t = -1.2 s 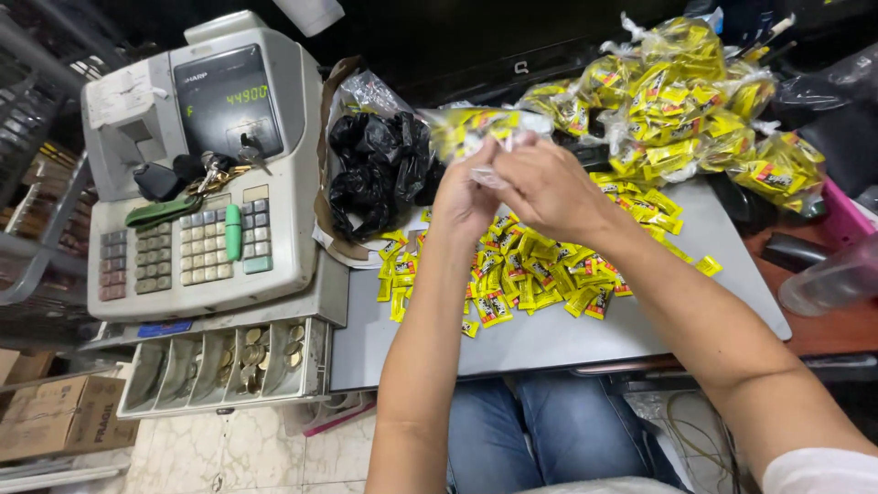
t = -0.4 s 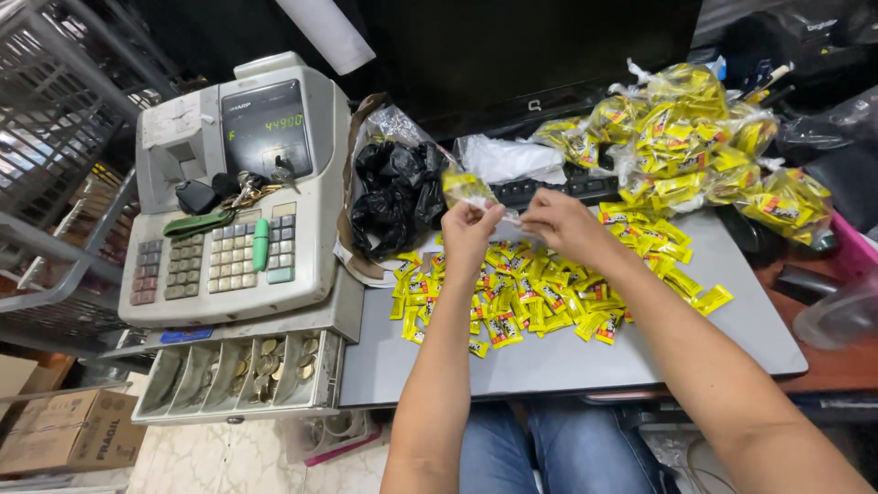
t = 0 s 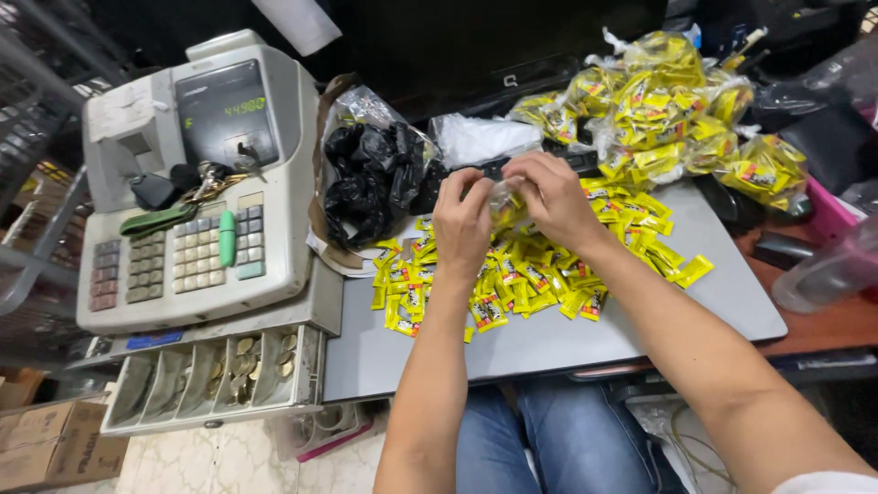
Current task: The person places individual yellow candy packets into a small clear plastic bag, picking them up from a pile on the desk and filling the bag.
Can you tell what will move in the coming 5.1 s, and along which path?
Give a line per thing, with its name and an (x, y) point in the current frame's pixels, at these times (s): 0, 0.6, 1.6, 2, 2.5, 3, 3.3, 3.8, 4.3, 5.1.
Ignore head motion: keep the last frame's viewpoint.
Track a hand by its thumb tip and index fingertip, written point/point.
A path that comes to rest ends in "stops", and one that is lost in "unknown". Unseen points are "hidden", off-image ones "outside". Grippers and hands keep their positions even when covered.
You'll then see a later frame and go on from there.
clear bag filled with yellow candy: (506, 209) (509, 212) (521, 207) (516, 170) (635, 66) (628, 67) stops
stack of empty plastic bags: (484, 139) (484, 139) (484, 139) (484, 139) (484, 139) (470, 147) (437, 163) (449, 171) (464, 167) (464, 165)
left hand: (481, 187)/(493, 186) (490, 192)/(500, 182) (509, 194)/(521, 200) (485, 179)/(470, 166) (449, 196)/(451, 181) (431, 193)/(428, 170) (437, 189)/(444, 176) (464, 189)/(462, 189) (453, 182)/(458, 189) (440, 186)/(450, 182)
right hand: (512, 176)/(500, 178) (506, 205)/(515, 180) (536, 150)/(530, 159) (534, 182)/(515, 153) (562, 98)/(559, 83) (459, 140)/(452, 131) (469, 148)/(475, 139) (472, 176)/(457, 173) (487, 168)/(472, 162) (465, 197)/(450, 163)

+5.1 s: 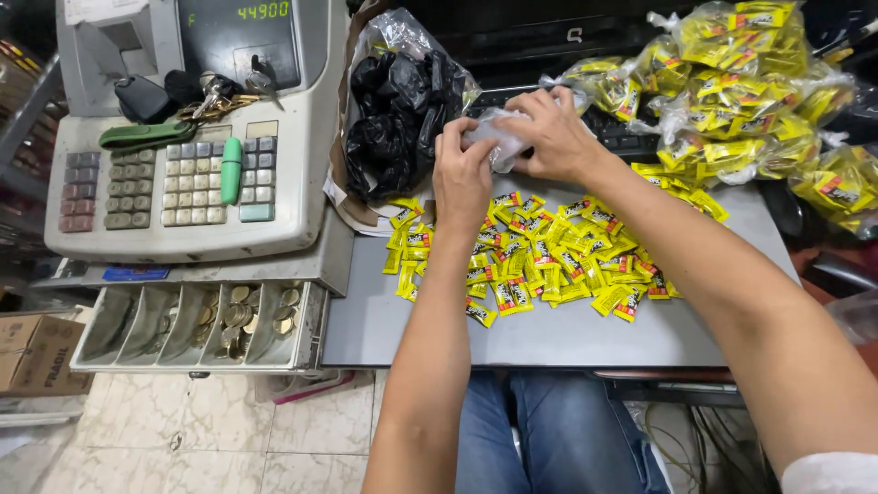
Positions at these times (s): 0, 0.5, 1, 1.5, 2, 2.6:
stack of empty plastic bags: (519, 126) (551, 104) (538, 112) (559, 105) stops
single empty clear plastic bag: (494, 141) (503, 124) (450, 146) (545, 178) (593, 158) (598, 127)
left hand: (485, 147)/(497, 144) (465, 138)/(469, 141) (411, 127)/(388, 126) (537, 161)/(518, 118) (552, 180)/(551, 158) (512, 143)/(515, 121)
right hand: (504, 163)/(495, 122) (549, 113)/(543, 102) (543, 139)/(532, 117) (549, 147)/(542, 130) (651, 110)/(655, 103) (681, 94)/(681, 87)

